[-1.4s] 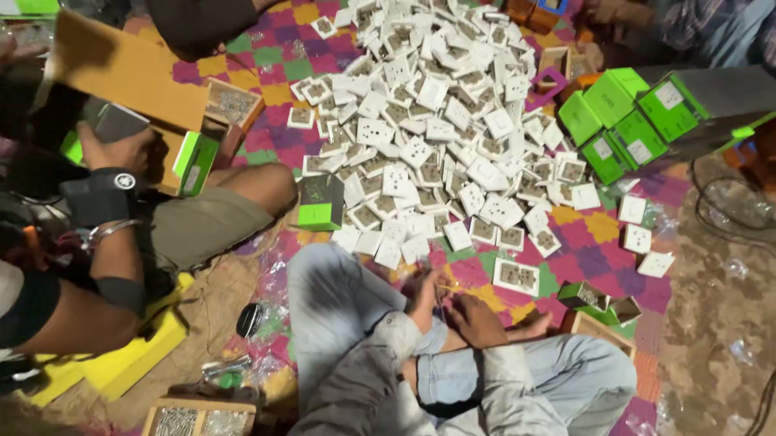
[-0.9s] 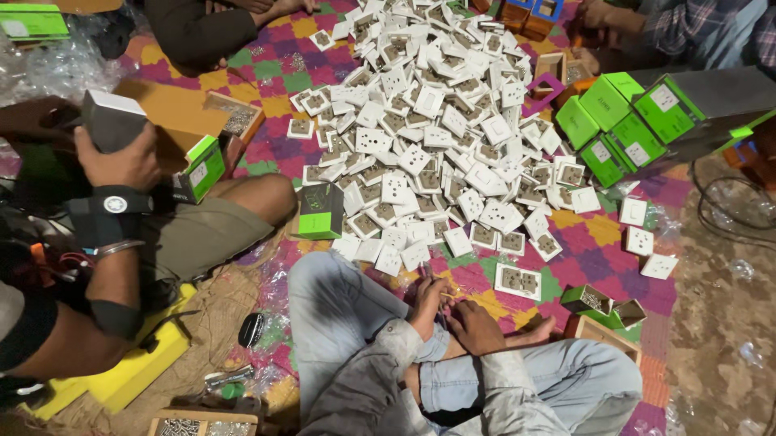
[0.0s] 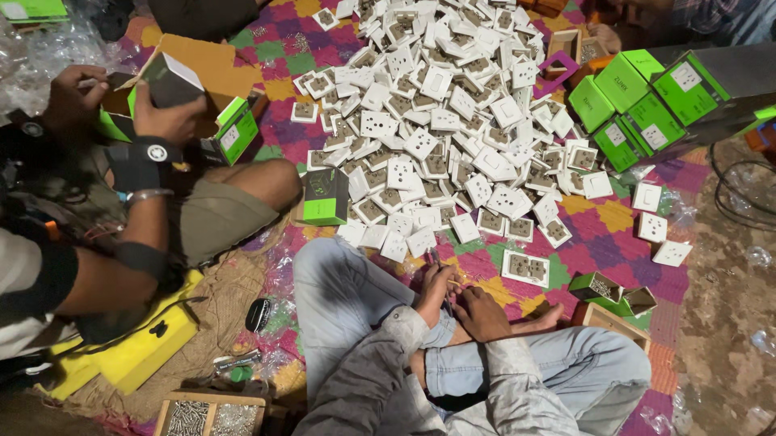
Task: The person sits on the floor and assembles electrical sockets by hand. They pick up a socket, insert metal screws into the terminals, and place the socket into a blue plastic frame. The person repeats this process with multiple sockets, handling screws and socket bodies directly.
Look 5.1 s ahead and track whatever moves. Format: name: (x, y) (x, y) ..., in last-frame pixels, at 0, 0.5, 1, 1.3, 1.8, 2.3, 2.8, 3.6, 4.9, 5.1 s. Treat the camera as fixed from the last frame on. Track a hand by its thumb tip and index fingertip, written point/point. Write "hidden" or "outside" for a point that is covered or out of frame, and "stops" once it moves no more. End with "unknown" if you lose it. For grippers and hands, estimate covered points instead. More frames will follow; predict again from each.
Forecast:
blue plastic frame: (435, 269) (456, 276) (487, 285) (770, 368) (616, 334) (612, 335) outside (506, 112) hidden hidden
small orange-brown wooden box: (612, 327) (612, 327) (612, 327) (612, 327) (612, 327) (611, 331) (697, 413) (484, 112) hidden hidden
left hand: (455, 260)/(456, 268) (464, 257)/(467, 262) (463, 286)/(477, 271) (451, 279)/(465, 285) (446, 277)/(459, 290) (457, 284)/(462, 287) (473, 285)/(476, 293) (475, 293)/(472, 294) (460, 274)/(456, 296) (448, 268)/(451, 276)
right hand: (453, 306)/(460, 290) (466, 282)/(468, 275) (468, 305)/(520, 276) (707, 349)/outside (632, 349)/(650, 325) (629, 338)/(641, 323) (680, 428)/outside (482, 129)/(500, 133) (556, 282)/(561, 274) (504, 287)/(504, 276)

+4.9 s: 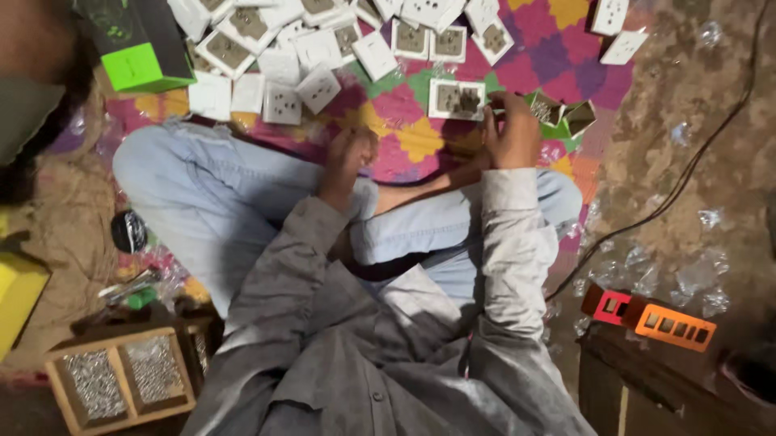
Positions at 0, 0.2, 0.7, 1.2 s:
left hand: (369, 120)/(368, 150) (353, 115)/(359, 124) stops
right hand: (485, 110)/(492, 98) (425, 127)/(425, 112) (383, 115)/(386, 104) (385, 116)/(380, 111)

